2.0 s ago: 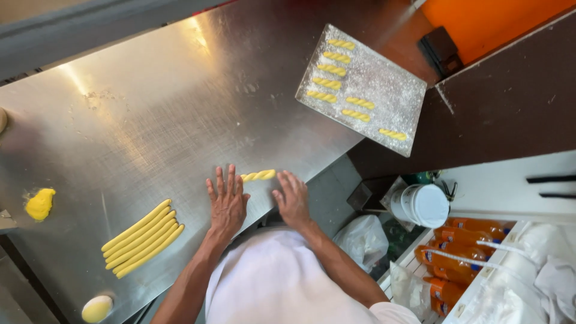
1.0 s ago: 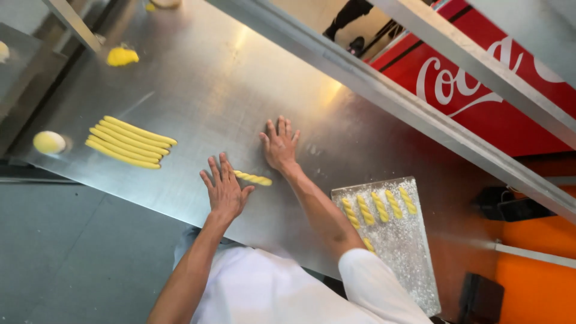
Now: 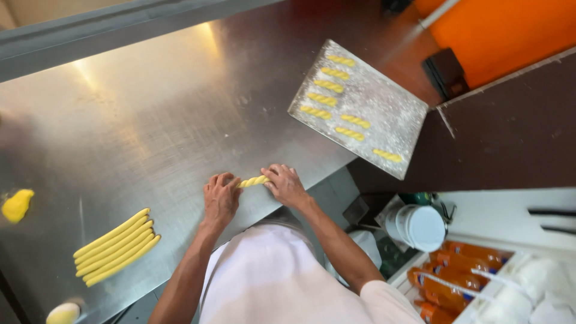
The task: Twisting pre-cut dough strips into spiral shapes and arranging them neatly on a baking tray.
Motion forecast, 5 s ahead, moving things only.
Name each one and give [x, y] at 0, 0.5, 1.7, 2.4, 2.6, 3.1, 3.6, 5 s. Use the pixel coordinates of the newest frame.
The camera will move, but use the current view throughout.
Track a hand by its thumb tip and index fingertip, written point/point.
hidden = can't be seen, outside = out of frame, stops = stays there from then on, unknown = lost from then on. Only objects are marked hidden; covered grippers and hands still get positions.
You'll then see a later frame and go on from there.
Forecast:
yellow dough twist: [253, 182] [255, 182] [364, 103] stops
left hand: [240, 191]/[240, 183] [241, 193]/[242, 178] [362, 100]/[363, 97] [357, 100]/[360, 98] [355, 101]/[358, 98] [356, 99]/[359, 93] [353, 114]/[356, 110] [354, 94]/[362, 81]
right hand: [266, 184]/[261, 172] [271, 191]/[268, 175] [377, 107]/[375, 98] [381, 107]/[379, 100] [382, 108]/[380, 101] [386, 110]/[384, 100] [377, 122]/[378, 116] [387, 109]/[388, 99]

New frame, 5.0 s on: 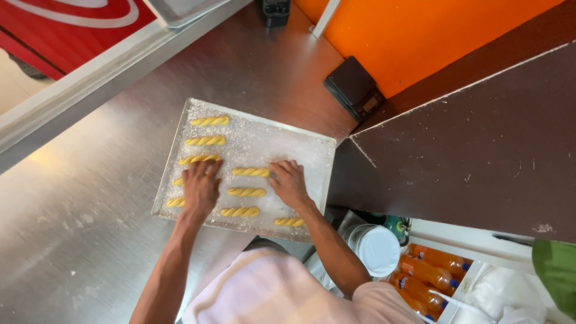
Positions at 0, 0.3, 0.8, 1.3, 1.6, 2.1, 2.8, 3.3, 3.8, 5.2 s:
yellow dough strip: hidden hidden outside outside outside outside [59, 321] outside [31, 323] outside
left hand: [218, 179]/[223, 161] [145, 254]/[139, 243] outside outside outside outside outside outside outside outside
right hand: [270, 180]/[269, 168] [231, 227]/[223, 217] outside outside outside outside [11, 294]/outside outside [72, 273]/[60, 275] [14, 293]/[15, 263]

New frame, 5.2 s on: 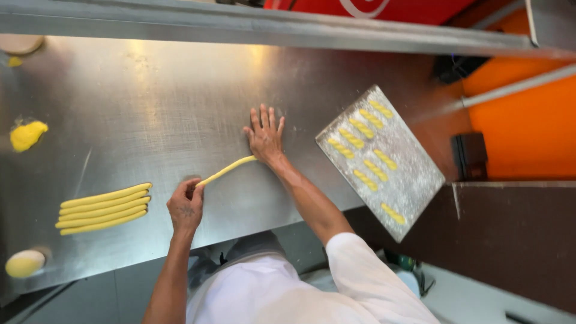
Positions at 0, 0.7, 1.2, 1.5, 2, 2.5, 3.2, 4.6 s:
yellow dough strip: [229, 167] [237, 198] [255, 214] [259, 216] [275, 228] [263, 235] [246, 212] [248, 196]
left hand: [204, 186]/[201, 181] [200, 212]/[199, 209] [207, 227]/[208, 221] [246, 258]/[251, 252] [291, 249]/[298, 245] [265, 235]/[264, 235] [219, 214]/[217, 213] [222, 190]/[217, 200]
right hand: [245, 128]/[253, 111] [270, 174]/[284, 159] [288, 234]/[298, 214] [303, 226]/[296, 219] [298, 244]/[297, 231] [255, 245]/[266, 215] [257, 220]/[260, 203] [296, 194]/[293, 196]

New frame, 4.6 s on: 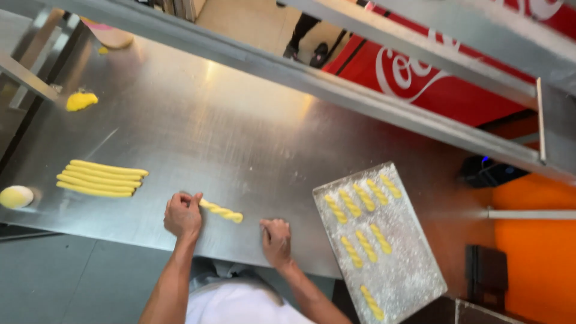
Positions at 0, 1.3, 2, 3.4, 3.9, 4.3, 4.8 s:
yellow dough strip: [220, 211] [213, 207] [221, 208] [233, 195] [238, 204] [241, 212] [268, 216]
left hand: [200, 196]/[191, 203] [187, 211]/[196, 194] [200, 203]/[204, 201] [223, 209]/[225, 189] [220, 204]/[226, 200] [219, 210]/[226, 205] [257, 215]/[267, 212]
right hand: [266, 227]/[262, 227] [253, 226]/[255, 221] [232, 219]/[234, 209] [236, 210]/[238, 186] [249, 213]/[248, 205] [256, 237]/[266, 221] [275, 225]/[280, 220]

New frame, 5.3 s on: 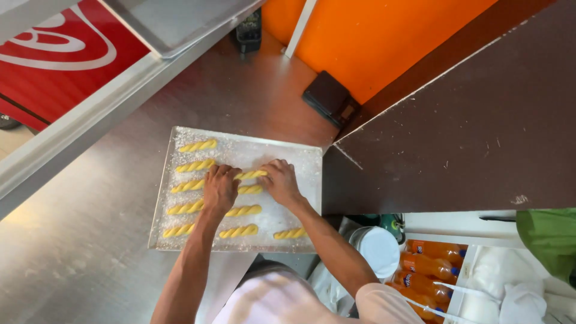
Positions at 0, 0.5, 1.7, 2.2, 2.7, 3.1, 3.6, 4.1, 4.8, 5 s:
left hand: [238, 182]/[239, 173] [237, 176]/[240, 166] [164, 266]/[178, 243] outside outside outside outside outside outside outside
right hand: [261, 180]/[261, 172] [262, 173]/[260, 164] [231, 214]/[222, 212] outside outside outside [81, 323]/[67, 319] outside outside outside

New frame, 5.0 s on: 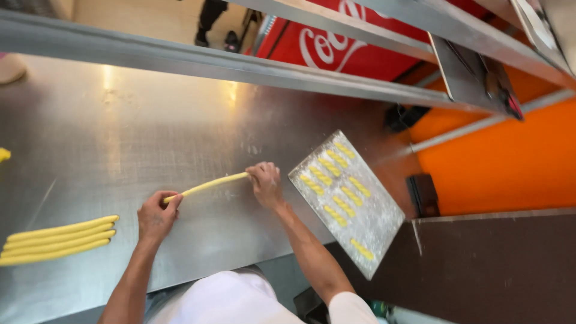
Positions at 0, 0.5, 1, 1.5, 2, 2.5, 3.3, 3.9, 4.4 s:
yellow dough strip: [207, 184] [211, 186] [211, 199] [230, 231] [253, 240] [265, 251] [215, 244] [227, 232] [225, 227]
left hand: [180, 195]/[176, 195] [186, 200]/[181, 196] [177, 215]/[177, 208] [179, 261]/[183, 255] [263, 273]/[271, 269] [267, 261]/[270, 260] [196, 232]/[198, 225] [205, 232]/[203, 231] [204, 229]/[202, 227]
right hand: [251, 174]/[247, 172] [220, 142]/[223, 129] [229, 153]/[236, 141] [262, 252]/[271, 238] [280, 245]/[278, 242] [276, 260]/[276, 245] [215, 250]/[228, 233] [247, 239]/[249, 219] [241, 232]/[241, 215]

